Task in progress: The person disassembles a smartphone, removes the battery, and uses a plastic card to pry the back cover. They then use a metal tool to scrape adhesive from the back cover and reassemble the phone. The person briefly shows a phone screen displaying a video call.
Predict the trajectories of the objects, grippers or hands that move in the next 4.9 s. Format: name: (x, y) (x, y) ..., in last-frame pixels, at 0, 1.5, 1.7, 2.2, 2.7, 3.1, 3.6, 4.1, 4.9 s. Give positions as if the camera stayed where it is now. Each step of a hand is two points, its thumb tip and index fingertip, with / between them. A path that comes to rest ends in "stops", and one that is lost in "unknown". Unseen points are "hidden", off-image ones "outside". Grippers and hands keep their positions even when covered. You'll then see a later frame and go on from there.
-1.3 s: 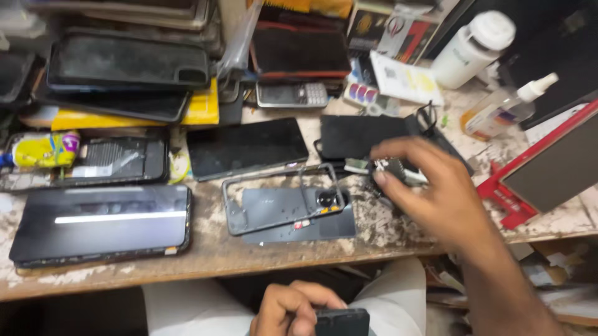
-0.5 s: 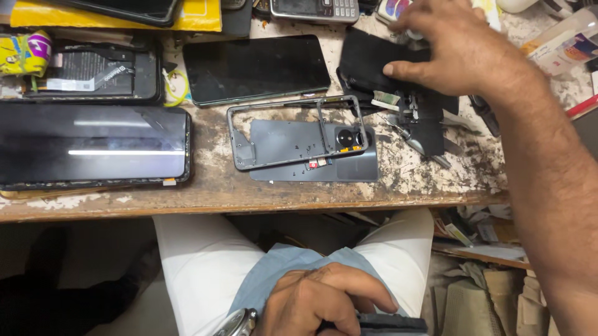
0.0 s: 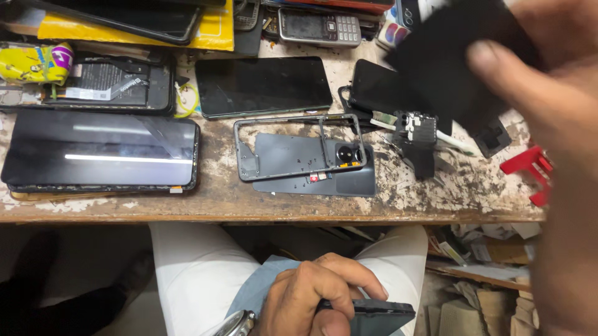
black smartphone with exposed battery: (376, 317) (386, 327) (386, 329) (390, 333) (348, 296) (386, 297) (412, 302) (423, 298) (422, 279)
black plastic card with gold print: (462, 61) (431, 306) (446, 303) (433, 301) (423, 269) (451, 253) (485, 258) (489, 259) (464, 292)
left hand: (334, 313)/(339, 297) (349, 304)/(349, 293) (347, 304)/(349, 294) (352, 308)/(349, 296) (296, 242)/(314, 250) (343, 228)/(348, 238) (390, 236)/(383, 244) (395, 229)/(391, 240) (386, 220)/(385, 240)
right hand: (486, 77)/(495, 54) (492, 303)/(467, 281) (483, 300)/(467, 278) (464, 313)/(471, 294) (407, 278)/(412, 263) (428, 264)/(408, 247) (459, 269)/(426, 240) (473, 269)/(447, 247) (455, 309)/(441, 284)

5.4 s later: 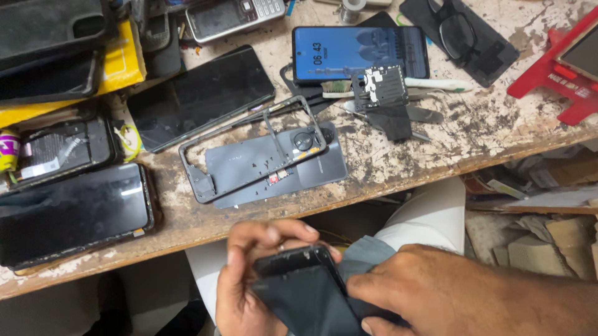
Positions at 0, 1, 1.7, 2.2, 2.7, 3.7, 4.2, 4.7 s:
black smartphone with exposed battery: (306, 297) (206, 320) (191, 207) (209, 234) (136, 330) (347, 139) (353, 116) (351, 113)
black plastic card with gold print: (378, 313) (358, 128) (386, 119) stops
left hand: (231, 248)/(282, 235) (91, 278)/(199, 192) outside/(93, 180) unknown
right hand: (372, 332)/(373, 311) (310, 186)/(312, 132) (284, 291)/(284, 182) (283, 316)/(291, 183) outside/(250, 196) (490, 152)/(404, 17) (478, 163)/(411, 55) (468, 159)/(407, 53)

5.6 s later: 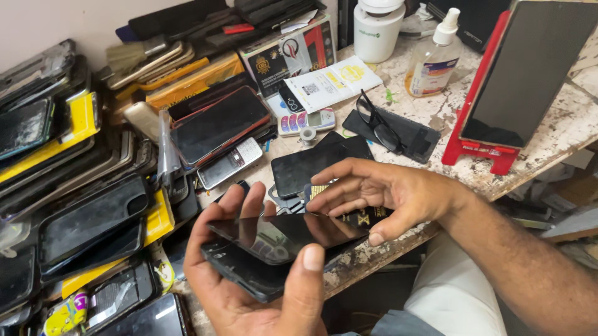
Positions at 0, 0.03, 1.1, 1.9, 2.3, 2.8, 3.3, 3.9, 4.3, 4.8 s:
black smartphone with exposed battery: (283, 245) (282, 243) (276, 224) (250, 253) (252, 272) (276, 274) (311, 270) (350, 307) (332, 333) outside
left hand: (309, 248)/(214, 210) (307, 246)/(213, 210) (293, 221)/(215, 194) (244, 277)/(162, 232) (172, 287)/(170, 266) (240, 297)/(229, 262) (278, 302)/(278, 282) outside/(326, 271) outside/(318, 285) outside/(247, 320)
right hand: (374, 243)/(315, 179) (374, 242)/(315, 178) (362, 218)/(309, 159) (333, 244)/(310, 182) (326, 263)/(304, 191) (329, 255)/(310, 193) (353, 260)/(343, 193) (369, 283)/(342, 224) (313, 315)/(284, 253) outside/(170, 310)

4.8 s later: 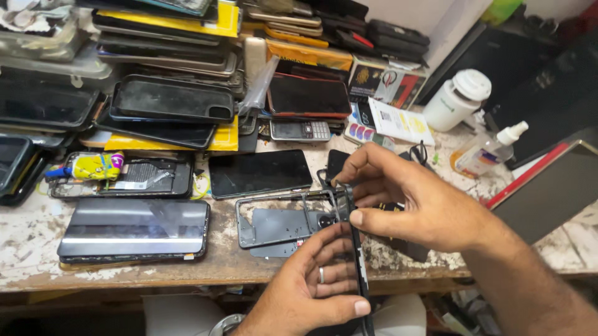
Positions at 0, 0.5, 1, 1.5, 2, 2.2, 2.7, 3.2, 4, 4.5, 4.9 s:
black smartphone with exposed battery: (358, 257) (356, 244) (363, 236) (363, 237) (360, 242) (360, 245) (339, 215) (353, 279) (331, 268) (339, 280) (335, 280)
small black speaker module with foil: hidden hidden hidden hidden (370, 203) (377, 211) (388, 206) (375, 251) (348, 232) (352, 247) (349, 247)
left hand: (359, 307)/(345, 227) (369, 296)/(349, 221) (376, 285)/(353, 217) (375, 286)/(350, 218) (353, 293)/(371, 242) (321, 281)/(377, 245) (278, 231)/(320, 213) (352, 245)/(374, 246) (336, 247)/(346, 237) (346, 261)/(353, 241) (346, 259)/(355, 244)
right hand: (358, 217)/(342, 177) (369, 214)/(350, 178) (382, 208)/(362, 173) (380, 211)/(363, 172) (377, 207)/(358, 183) (385, 196)/(367, 188) (406, 196)/(393, 189) (383, 233)/(366, 226) (351, 255)/(350, 236) (356, 244)/(357, 232) (355, 244)/(355, 233)

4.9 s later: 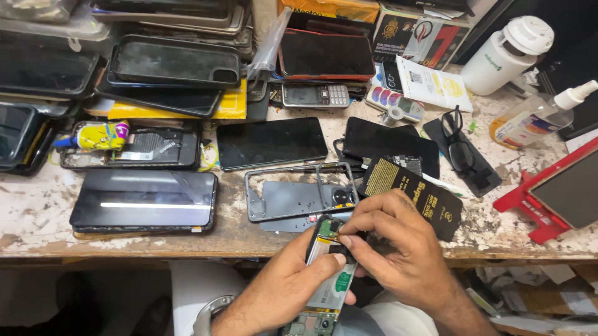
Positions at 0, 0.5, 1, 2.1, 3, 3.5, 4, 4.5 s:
black smartphone with exposed battery: (324, 280) (329, 280) (324, 271) (305, 269) (301, 275) (303, 287) (306, 289) (311, 298)
small black speaker module with foil: (342, 244) (345, 250) (349, 235) (341, 197) (334, 199) stops
left hand: (339, 257)/(352, 237) (340, 260)/(352, 236) (332, 249)/(347, 233) (281, 216)/(329, 232) (309, 244)/(328, 239) (315, 256)/(332, 247) (317, 261)/(332, 245) (322, 270)/(331, 257)
right hand: (349, 240)/(350, 228) (347, 238)/(349, 230) (345, 257)/(355, 249) (346, 211)/(349, 203) (326, 240)/(323, 232) (331, 264)/(316, 242) (323, 259)/(320, 244) (326, 265)/(327, 251)

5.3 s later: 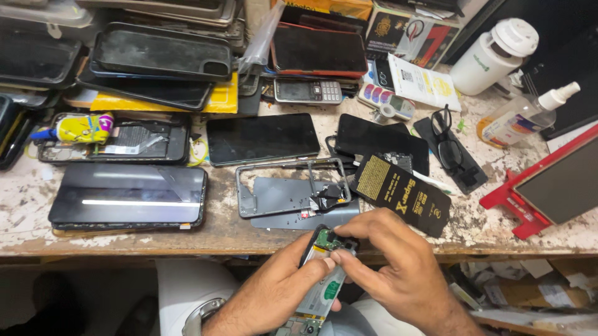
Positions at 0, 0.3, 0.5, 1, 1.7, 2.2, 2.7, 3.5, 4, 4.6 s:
left hand: (330, 260)/(342, 245) (327, 258)/(343, 243) (328, 257)/(346, 242) (329, 255)/(348, 238) (329, 254)/(346, 237) (330, 254)/(343, 234) (340, 259)/(344, 255) (335, 264)/(332, 236) (336, 265)/(336, 241) (337, 269)/(338, 248)
right hand: (339, 257)/(344, 231) (341, 255)/(342, 230) (350, 257)/(344, 227) (351, 253)/(348, 225) (350, 243)/(352, 222) (345, 247)/(347, 231) (347, 258)/(351, 243) (342, 262)/(348, 248) (343, 263)/(349, 248) (347, 262)/(349, 236)

